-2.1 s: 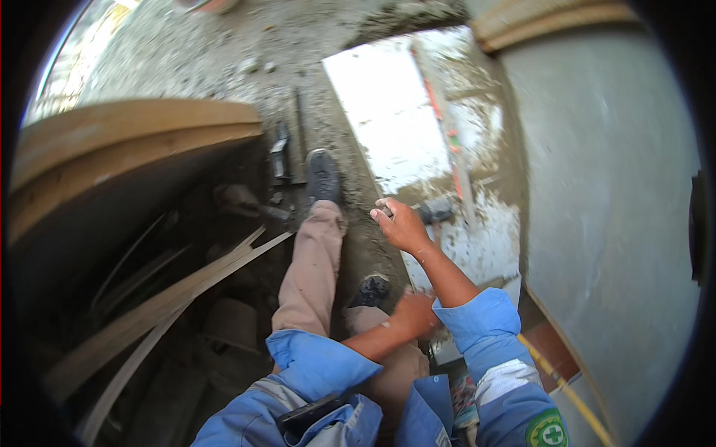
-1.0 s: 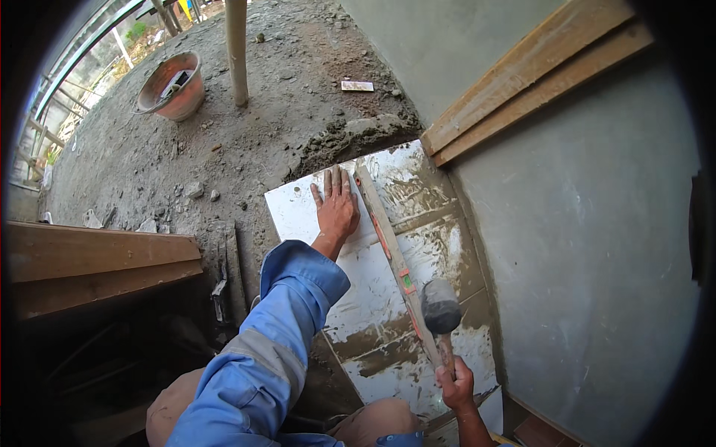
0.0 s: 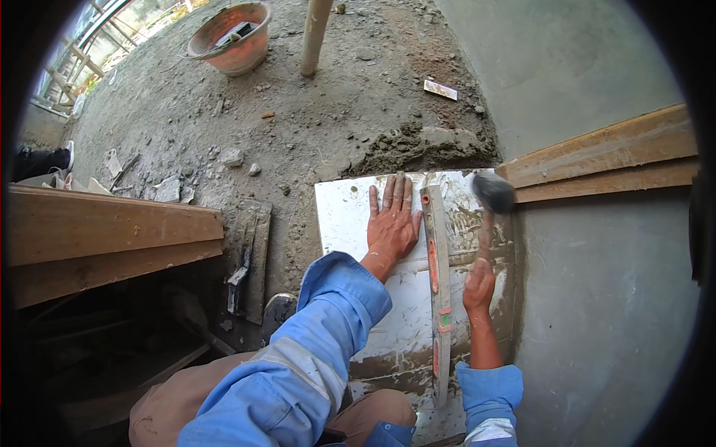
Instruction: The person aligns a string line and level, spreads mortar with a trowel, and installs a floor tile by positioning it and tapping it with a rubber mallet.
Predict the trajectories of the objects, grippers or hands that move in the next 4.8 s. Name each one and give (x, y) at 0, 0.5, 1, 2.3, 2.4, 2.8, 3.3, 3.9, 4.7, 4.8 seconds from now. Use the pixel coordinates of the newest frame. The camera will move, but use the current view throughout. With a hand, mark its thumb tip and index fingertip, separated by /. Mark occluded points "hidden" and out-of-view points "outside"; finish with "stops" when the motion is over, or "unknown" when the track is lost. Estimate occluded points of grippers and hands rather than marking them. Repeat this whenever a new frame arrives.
black rubber mallet with wooden handle: (490, 209) (495, 216) (505, 221) (432, 217) (418, 202) (417, 206) (403, 204) (424, 182) (409, 199) (408, 187)
right hand: (486, 260)/(473, 267) (483, 263)/(472, 273) (492, 267)/(478, 276) (414, 273)/(407, 275) (407, 266)/(406, 273) (413, 269)/(408, 270) (413, 264)/(408, 271) (410, 257)/(401, 266) (407, 262)/(402, 269) (404, 258)/(403, 269)

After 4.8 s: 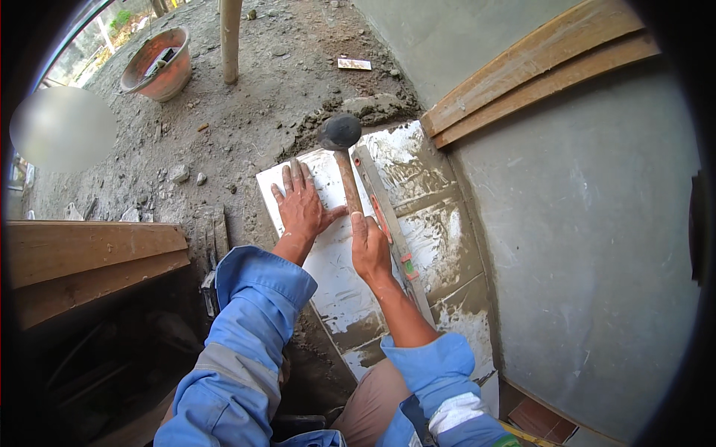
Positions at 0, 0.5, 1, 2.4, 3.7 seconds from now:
black rubber mallet with wooden handle: (341, 151) (490, 132) (435, 161) (430, 173) (354, 172)
right hand: (355, 217)/(359, 229) (464, 206)/(439, 220) (437, 210)/(432, 225) (441, 220)/(434, 230) (365, 233)/(369, 243)

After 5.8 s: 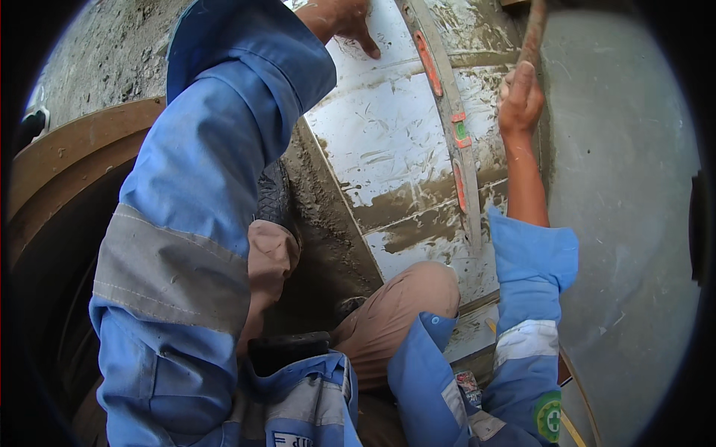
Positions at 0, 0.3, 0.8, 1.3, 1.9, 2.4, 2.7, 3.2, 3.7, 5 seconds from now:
black rubber mallet with wooden handle: (536, 20) (510, 15) (520, 185) (371, 193) (396, 216) (396, 222) (398, 228) (393, 207) (397, 208) (501, 117)
left hand: (370, 54)/outside (371, 53)/outside (348, 108)/(360, 20) (344, 134)/(354, 39) (353, 160)/(381, 69) unknown
right hand: (503, 66)/(497, 83) (504, 74)/(498, 92) (492, 224)/(481, 215) (391, 235)/(404, 235) (407, 249)/(418, 251) (405, 255)/(417, 254) (407, 255)/(416, 255) (406, 247)/(416, 249) (406, 244)/(416, 247) (496, 184)/(490, 194)

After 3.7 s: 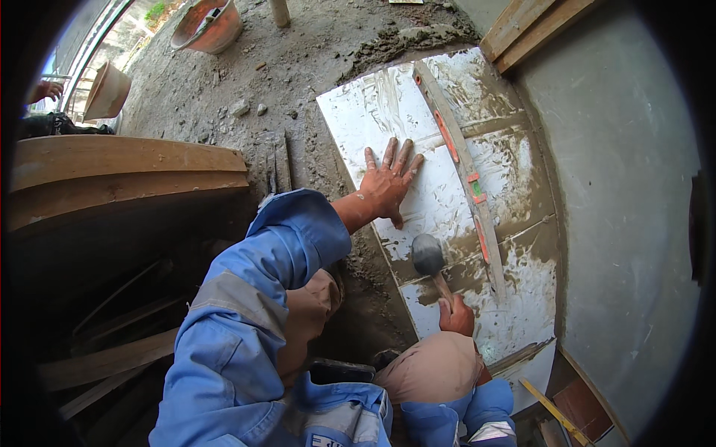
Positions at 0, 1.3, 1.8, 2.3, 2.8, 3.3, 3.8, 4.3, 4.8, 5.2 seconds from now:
black rubber mallet with wooden handle: (433, 268) (511, 173) (527, 192) (429, 264) (453, 290) (458, 262) (445, 286) (443, 335) (425, 327) (448, 327)
right hand: (440, 300)/(449, 304) (512, 231)/(510, 243) (524, 236)/(524, 247) (445, 305)/(452, 303) (453, 325)/(451, 331) (458, 304)/(443, 320) (442, 322)/(450, 326) (439, 364)/(449, 367) (424, 358)/(428, 363) (445, 357)/(450, 360)

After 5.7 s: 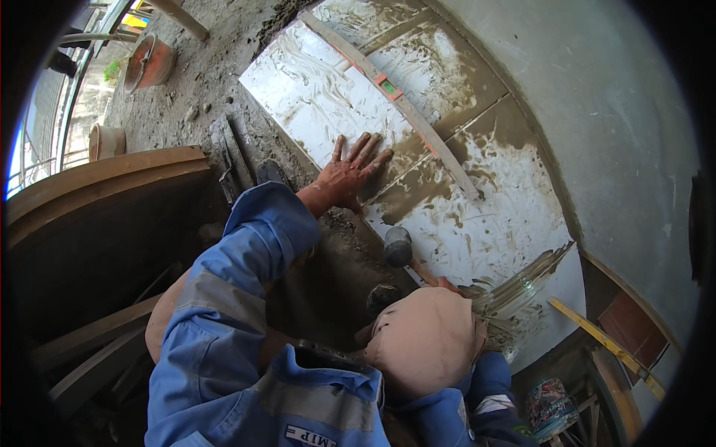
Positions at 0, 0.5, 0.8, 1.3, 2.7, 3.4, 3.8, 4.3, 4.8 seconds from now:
black rubber mallet with wooden handle: (407, 257) (487, 247) (534, 253) (531, 240) (500, 276) (421, 273) (404, 275) (371, 251) (403, 245)
right hand: (425, 289)/(440, 290) (472, 289)/(465, 293) (512, 279)/(491, 278) (510, 265)/(489, 267) (471, 300)/(453, 300) (412, 317)/(420, 319) (407, 317)/(414, 316) (402, 285)/(408, 284) (403, 289)/(410, 288)

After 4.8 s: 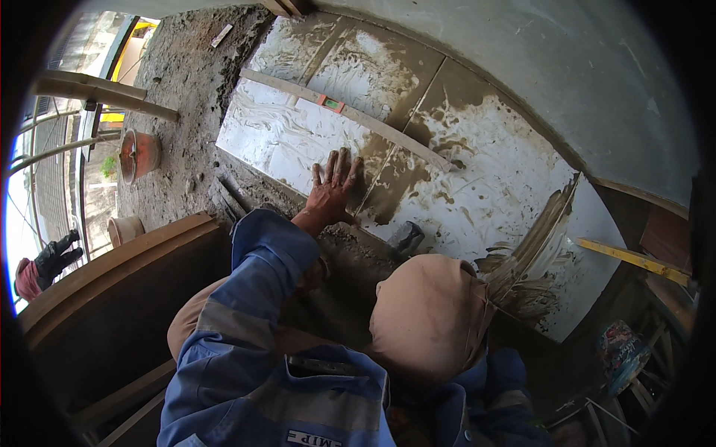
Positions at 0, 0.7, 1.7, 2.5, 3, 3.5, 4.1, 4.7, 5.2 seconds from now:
black rubber mallet with wooden handle: (407, 240) (405, 227) (403, 226) (362, 176) (365, 188) (384, 187) (418, 224) (431, 241) (412, 236)
left hand: (353, 226)/(359, 160) (355, 220)/(341, 155) unknown
right hand: (419, 281)/(427, 279) (419, 271)/(427, 269) (402, 228)/(411, 228) (395, 207)/(408, 211) (394, 213)/(406, 211) (408, 218)/(423, 223) (473, 257)/(485, 262) (521, 271)/(530, 276) (527, 269)/(535, 274)

